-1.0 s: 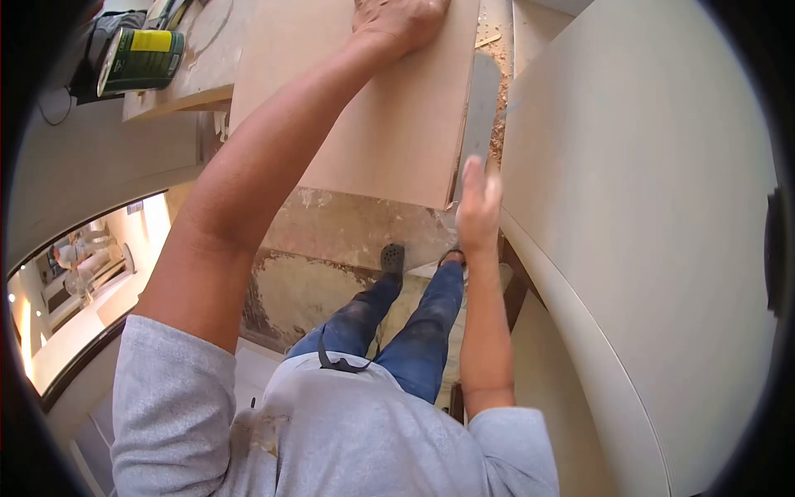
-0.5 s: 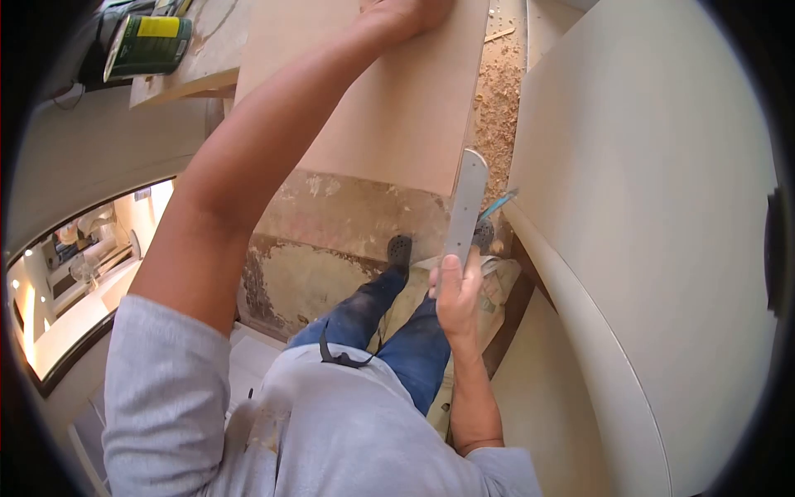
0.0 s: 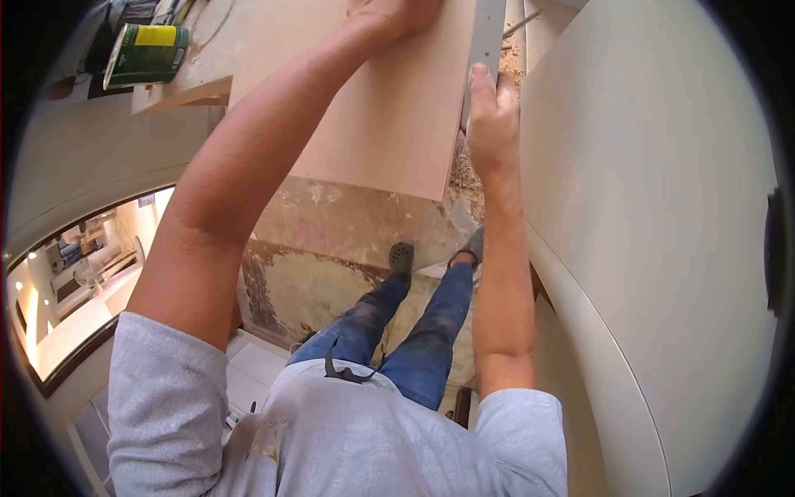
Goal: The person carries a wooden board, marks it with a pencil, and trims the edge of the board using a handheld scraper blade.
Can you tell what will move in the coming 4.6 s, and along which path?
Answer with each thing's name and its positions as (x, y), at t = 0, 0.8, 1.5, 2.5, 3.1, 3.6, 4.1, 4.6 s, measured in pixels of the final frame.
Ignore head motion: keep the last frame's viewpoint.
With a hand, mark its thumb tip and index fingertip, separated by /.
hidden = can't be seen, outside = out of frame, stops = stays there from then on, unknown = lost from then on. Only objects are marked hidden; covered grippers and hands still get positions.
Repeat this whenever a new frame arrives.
grey metal hand plane: (487, 47) (471, 149) (466, 162) (522, 169) (456, 200) (486, 39) (497, 181) outside
right hand: (478, 64)/(466, 80) (460, 178)/(451, 167) (456, 187)/(441, 191) (511, 184)/(488, 186) (442, 231)/(436, 209) (481, 58)/(473, 74) (467, 209)/(448, 213) outside/(478, 3)

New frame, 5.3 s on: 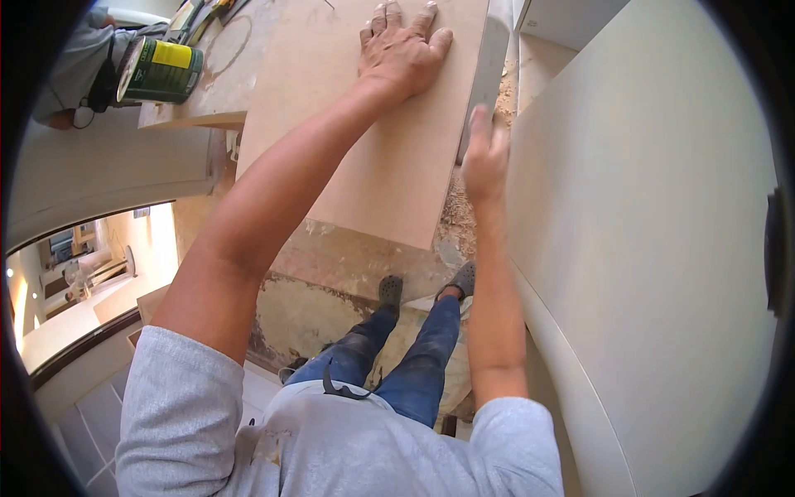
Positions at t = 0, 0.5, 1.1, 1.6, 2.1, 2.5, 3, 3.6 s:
grey metal hand plane: (486, 87) (466, 254) (499, 29) (473, 239) (451, 217) (472, 145) (472, 259) (439, 253)
right hand: (483, 104)/(469, 115) (454, 288)/(437, 285) (493, 44)/(479, 58) (458, 265)/(449, 253) (438, 244)/(428, 239) (467, 170)/(459, 169) (452, 285)/(436, 286) (421, 280)/(420, 271)

